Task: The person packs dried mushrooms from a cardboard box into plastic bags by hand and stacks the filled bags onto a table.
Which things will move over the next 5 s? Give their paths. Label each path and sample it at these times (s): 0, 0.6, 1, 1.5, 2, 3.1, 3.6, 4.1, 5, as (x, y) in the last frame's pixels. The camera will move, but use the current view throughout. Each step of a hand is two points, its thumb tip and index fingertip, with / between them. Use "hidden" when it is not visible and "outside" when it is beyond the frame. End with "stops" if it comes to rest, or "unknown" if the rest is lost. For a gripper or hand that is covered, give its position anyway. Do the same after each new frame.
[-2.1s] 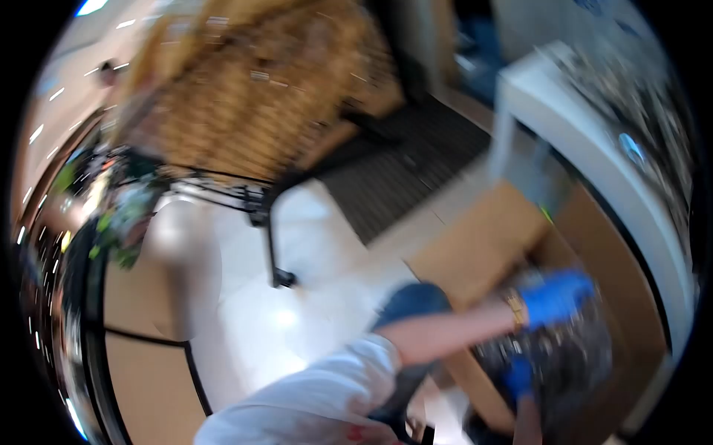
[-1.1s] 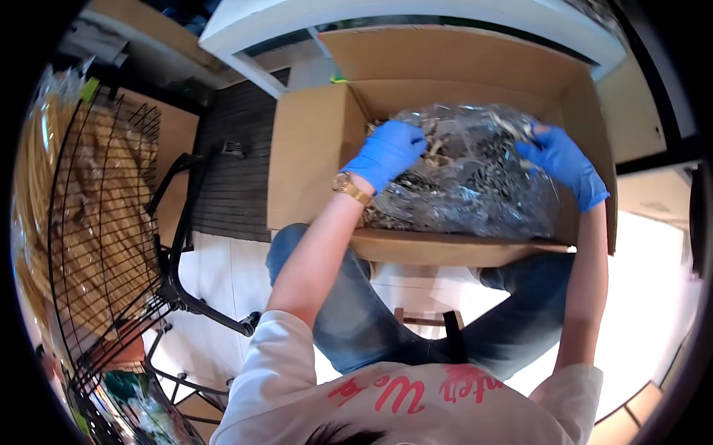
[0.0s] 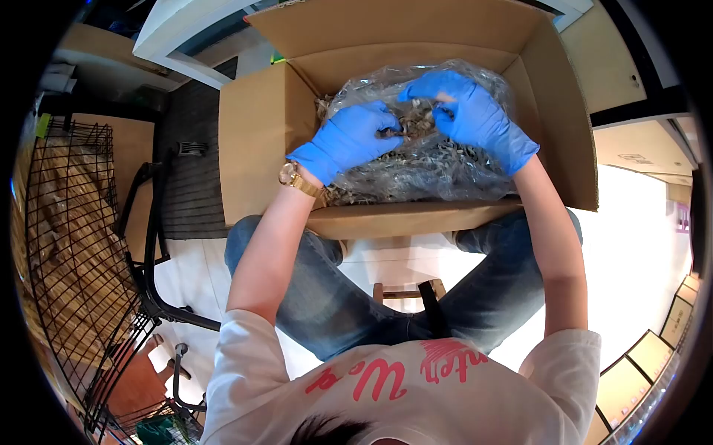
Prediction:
clear zip bag of dried mushrooms: (408, 136) (389, 134) (365, 97) (372, 106) (378, 106) (428, 137) hidden hidden (217, 184)
handful of dried mushrooms: hidden hidden hidden (447, 154) (448, 151) (443, 112) hidden hidden hidden
left hand: (396, 137)/(395, 128) (352, 103)/(357, 94) (315, 99)/(320, 89) (333, 112)/(341, 101) (346, 120)/(349, 112) (365, 150)/(366, 143) unknown
right hand: (437, 108)/(411, 97) (471, 55)/(461, 49) (432, 197)/(422, 177) (455, 165)/(448, 131) (444, 164)/(432, 147) (440, 143)/(439, 139) unknown

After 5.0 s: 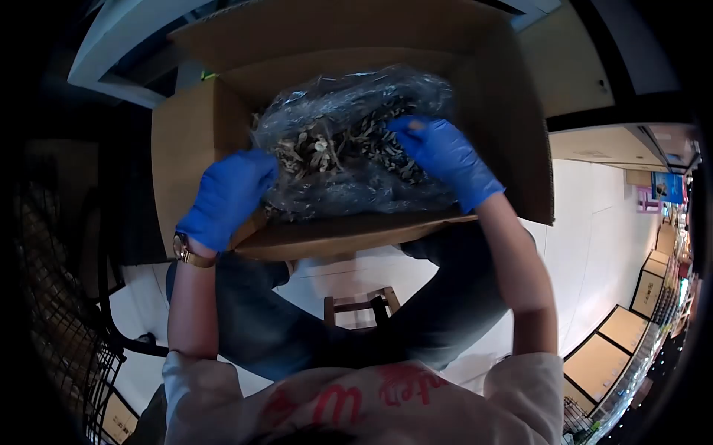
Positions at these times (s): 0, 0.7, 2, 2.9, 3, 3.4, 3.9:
clear zip bag of dried mushrooms: (310, 156) (304, 151) (314, 160) (329, 159) (329, 159) (324, 158) (336, 155)
handful of dried mushrooms: hidden (367, 141) (400, 152) (326, 137) hidden hidden hidden
left hand: (266, 179)/(269, 177) (269, 182)/(279, 172) (308, 168)/(305, 154) (314, 142)/(318, 119) (309, 141)/(315, 118) (305, 145)/(316, 120) (298, 144)/(313, 125)
right hand: (400, 140)/(393, 131) (370, 164)/(351, 156) (403, 146)/(389, 128) (360, 137)/(332, 113) (357, 145)/(328, 124) (351, 154)/(308, 133) (352, 165)/(311, 140)

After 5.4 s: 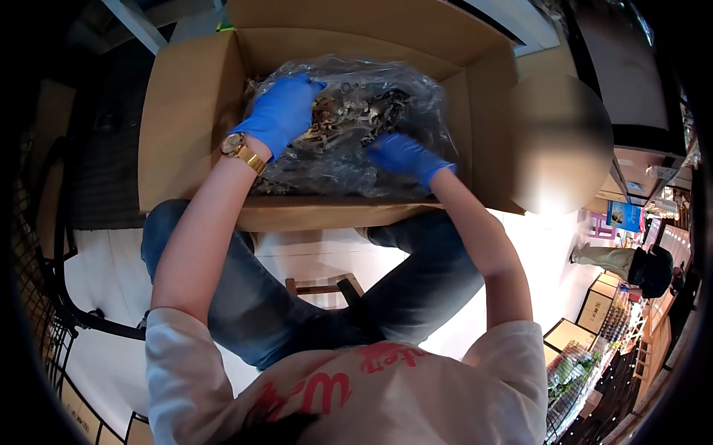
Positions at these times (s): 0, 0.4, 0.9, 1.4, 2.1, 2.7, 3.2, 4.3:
clear zip bag of dried mushrooms: (334, 118) (340, 112) (336, 107) (334, 107) (296, 125) (315, 122) (326, 129) (349, 143)
handful of dried mushrooms: hidden hidden hidden hidden (362, 143) (364, 156) (361, 140) (382, 100)
left hand: (299, 106)/(318, 86) (303, 103)/(322, 85) (306, 92)/(329, 72) (301, 90)/(322, 73) (256, 117)/(284, 86) (274, 119)/(299, 84) (290, 126)/(308, 93) (339, 122)/(348, 97)
right hand: (372, 155)/(372, 151) (326, 176)/(328, 170) (337, 163)/(334, 156) (346, 168)/(344, 170) (369, 157)/(365, 140) (366, 154)/(363, 149) (362, 148)/(361, 139) (361, 110)/(377, 70)

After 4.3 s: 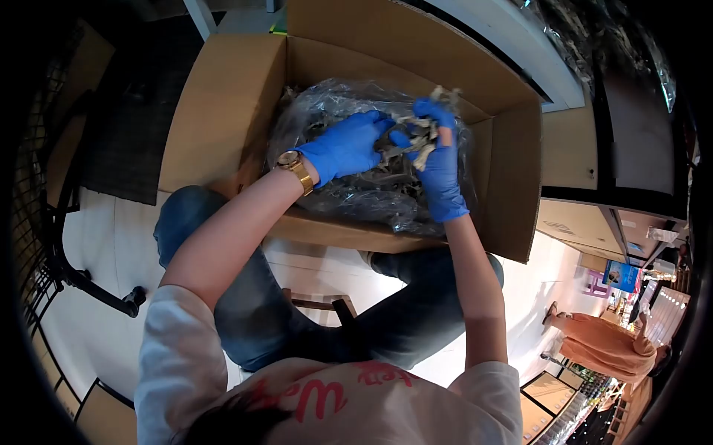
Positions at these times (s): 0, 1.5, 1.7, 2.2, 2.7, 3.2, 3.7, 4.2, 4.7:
clear zip bag of dried mushrooms: (381, 169) (393, 162) (393, 161) (355, 151) (374, 154) (357, 165) (389, 147) (411, 138) (402, 154)
left hand: (376, 148)/(387, 126) (374, 142)/(394, 129) (372, 137)/(387, 123) (342, 123)/(344, 122) (349, 143)/(372, 133) (352, 142)/(369, 133) (351, 118)/(372, 115) (374, 118)/(400, 105) (362, 113)/(389, 95)
right hand: (400, 141)/(422, 107) (424, 130)/(425, 121) (412, 148)/(414, 120) (373, 161)/(373, 150) (394, 173)/(395, 171) (377, 160)/(382, 153) (426, 160)/(424, 151) (448, 154)/(447, 152) (446, 156)/(447, 154)

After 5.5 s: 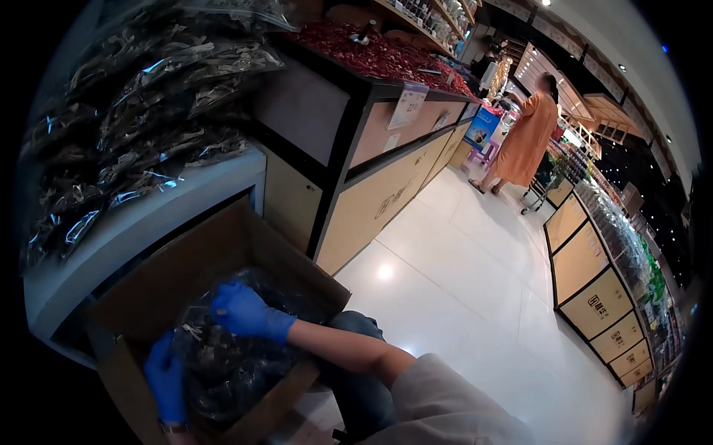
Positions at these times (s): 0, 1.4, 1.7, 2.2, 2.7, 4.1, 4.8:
clear zip bag of dried mushrooms: (207, 343) (220, 341) (207, 336) (213, 346) (205, 339) (216, 366) (214, 366)
left hand: (178, 353)/(174, 334) (191, 347)/(191, 342) (184, 348)/(181, 344) (179, 351)/(178, 349) (173, 350)/(174, 349) (194, 362)/(194, 361) (194, 362)/(194, 362)
right hand: (221, 319)/(223, 316) (233, 307)/(229, 313) (232, 305)/(229, 310) (226, 315)/(226, 315) (226, 309)/(226, 312) (230, 377)/(226, 373) (225, 361)/(219, 356)

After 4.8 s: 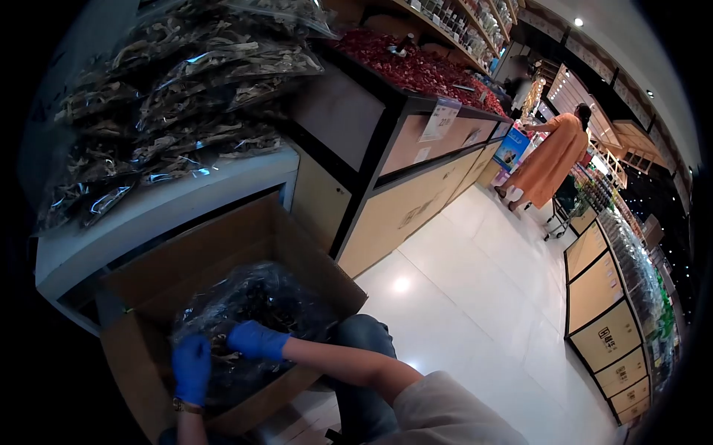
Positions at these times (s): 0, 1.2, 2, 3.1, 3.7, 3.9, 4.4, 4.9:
clear zip bag of dried mushrooms: (223, 350) (224, 351) (230, 355) (235, 346) (239, 346) (239, 347) (244, 349) (248, 353)
left hand: (204, 343)/(204, 343) (224, 356)/(221, 346) (221, 350)/(217, 348) (221, 348)/(218, 340) (228, 352)/(223, 350) (227, 350)/(222, 349) (236, 354)/(231, 354) (239, 354)/(234, 353)
right hand: (234, 348)/(229, 342) (232, 338)/(224, 326) (244, 341)/(240, 335) (253, 325)/(257, 322) (250, 331)/(252, 327) (253, 328)/(251, 324) (252, 333)/(251, 329) (251, 339)/(251, 335)

